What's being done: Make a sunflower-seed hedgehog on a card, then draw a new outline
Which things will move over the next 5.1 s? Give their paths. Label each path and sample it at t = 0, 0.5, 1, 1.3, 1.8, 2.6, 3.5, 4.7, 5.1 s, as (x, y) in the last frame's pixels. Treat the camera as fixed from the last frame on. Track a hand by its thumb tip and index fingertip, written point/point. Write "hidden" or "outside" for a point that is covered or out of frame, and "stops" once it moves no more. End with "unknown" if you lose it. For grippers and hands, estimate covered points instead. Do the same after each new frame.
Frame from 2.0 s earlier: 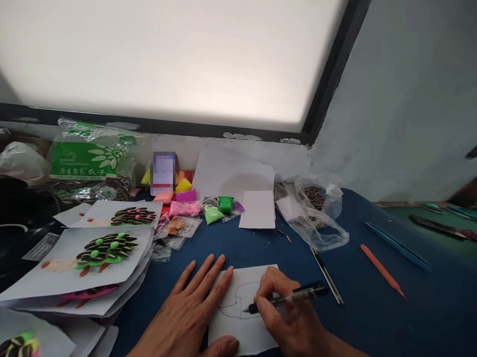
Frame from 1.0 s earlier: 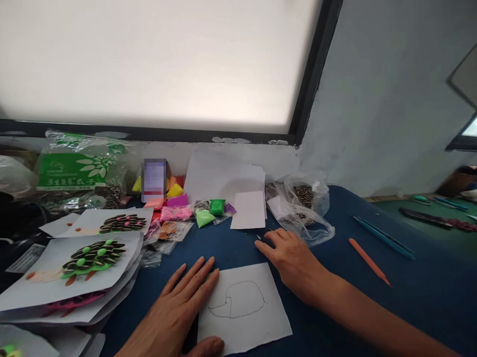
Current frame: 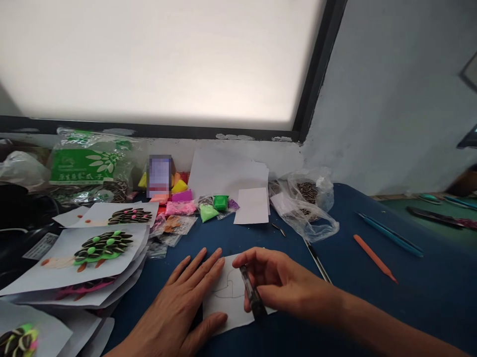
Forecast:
black gel pen: (252, 294) (275, 292) (273, 292) (274, 291) (275, 286) (276, 284) (276, 287) (275, 284) (275, 282)
right hand: (251, 297)/(236, 268) (248, 294)/(246, 304) (246, 293)/(251, 308) (246, 292)/(253, 307) (246, 289)/(253, 305) (248, 289)/(255, 303) (249, 294)/(257, 306) (250, 292)/(258, 304) (248, 288)/(257, 299)

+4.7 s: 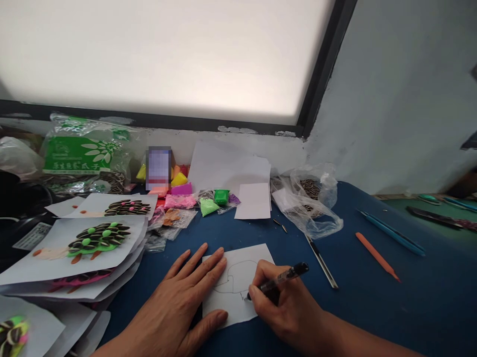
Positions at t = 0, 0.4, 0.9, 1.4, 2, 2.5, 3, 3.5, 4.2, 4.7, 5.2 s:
black gel pen: (279, 281) (278, 279) (277, 278) (291, 269) (294, 273) (292, 275) (289, 276) (290, 278) (290, 276) (290, 276) (289, 271)
right hand: (252, 289)/(260, 301) (250, 284)/(259, 296) (250, 282)/(257, 295) (260, 275)/(270, 289) (264, 279)/(273, 290) (262, 280)/(270, 292) (261, 280)/(271, 292) (262, 287)/(273, 297) (262, 283)/(273, 292) (263, 285)/(273, 294) (261, 277)/(271, 288)

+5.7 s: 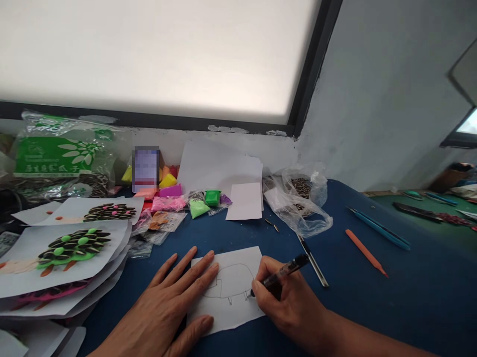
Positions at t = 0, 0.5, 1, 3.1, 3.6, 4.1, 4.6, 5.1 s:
black gel pen: (280, 275) (283, 268) (282, 270) (283, 244) stops
left hand: (208, 320)/(223, 266) (207, 319)/(221, 263) (208, 318)/(220, 259) (213, 326)/(214, 248) (189, 273)/(200, 241) (202, 260)/(209, 263) (204, 260)/(208, 262) (202, 271)/(208, 265)
right hand: (253, 282)/(264, 292) (267, 253)/(255, 250) (285, 251)/(268, 250) (257, 282)/(242, 268) (249, 291)/(240, 265) (266, 277)/(267, 295) (243, 336)/(249, 339) (222, 261)/(221, 262)

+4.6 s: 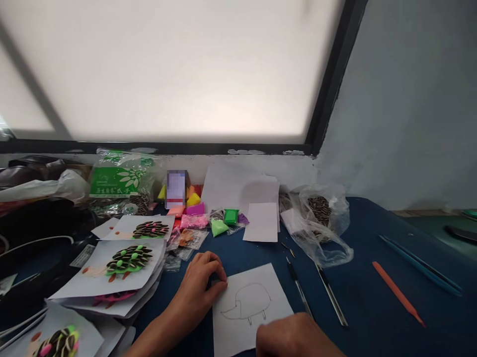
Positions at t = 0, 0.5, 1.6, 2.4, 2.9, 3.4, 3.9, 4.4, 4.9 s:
white card with hedgehog outline: (251, 308) (249, 315) (251, 316) (253, 313) (253, 314) (249, 307) (232, 270) (250, 237) (242, 279)
left hand: (222, 281)/(225, 283) (220, 291)/(225, 286) (237, 275)/(232, 289) (236, 273)/(232, 288) (235, 274)/(230, 288) (236, 275)/(230, 281) (213, 268)/(214, 240) outside/(301, 336) unknown
right hand: outside (237, 283)/(237, 283) (237, 283)/(235, 285) (240, 283)/(233, 285) (243, 282)/(232, 282) (247, 251)/(242, 257) (258, 251)/(251, 260) (267, 229)/(262, 236) (254, 259)/(256, 272)

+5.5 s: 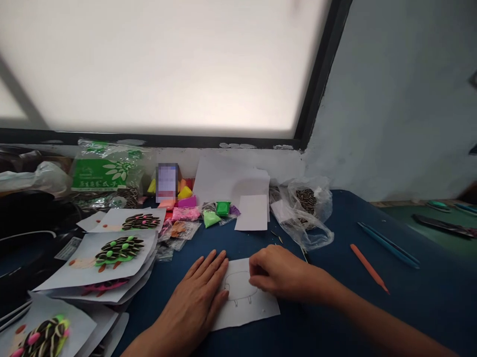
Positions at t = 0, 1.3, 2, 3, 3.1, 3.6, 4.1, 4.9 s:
black gel pen: (279, 255) (279, 255) hidden hidden (278, 244) (256, 276) (249, 288) (248, 274)
left hand: (226, 291)/(233, 263) (221, 286)/(229, 257) (217, 278)/(223, 249) (230, 297)/(231, 259) (227, 293)/(228, 254) (262, 301)/(260, 303) (253, 291)/(257, 306) (266, 270)/(253, 278)
right hand: (254, 276)/(256, 284) (264, 311)/(256, 317) (288, 265)/(274, 268) (291, 252)/(291, 258) (284, 251)/(286, 257) (251, 277)/(254, 289) (261, 255)/(254, 278) (266, 243)/(274, 267)

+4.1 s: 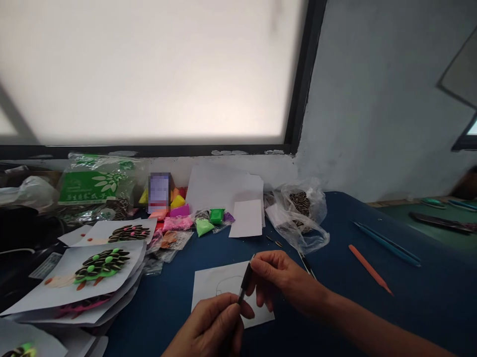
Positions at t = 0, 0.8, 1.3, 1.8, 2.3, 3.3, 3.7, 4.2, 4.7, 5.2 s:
black gel pen: (241, 296) (241, 280) (290, 278) (279, 264) (270, 251) (270, 251) (270, 251) (270, 251) hidden hidden
left hand: (246, 298)/(252, 317) (260, 274)/(247, 286) (217, 259)/(220, 270) (216, 264)/(217, 269) (218, 254)/(217, 262) (216, 245)/(217, 253) (217, 248)/(218, 259) (217, 267)/(222, 267) (208, 254)/(217, 248) (210, 257)/(214, 242)
right hand: (252, 257)/(248, 285) (259, 247)/(269, 273) (283, 258)/(291, 268) (260, 281)/(243, 269) (259, 282)/(241, 268) (260, 278)/(242, 266) (257, 279)/(243, 268) (255, 276)/(243, 269) (228, 246)/(219, 248) (202, 218)/(205, 218)

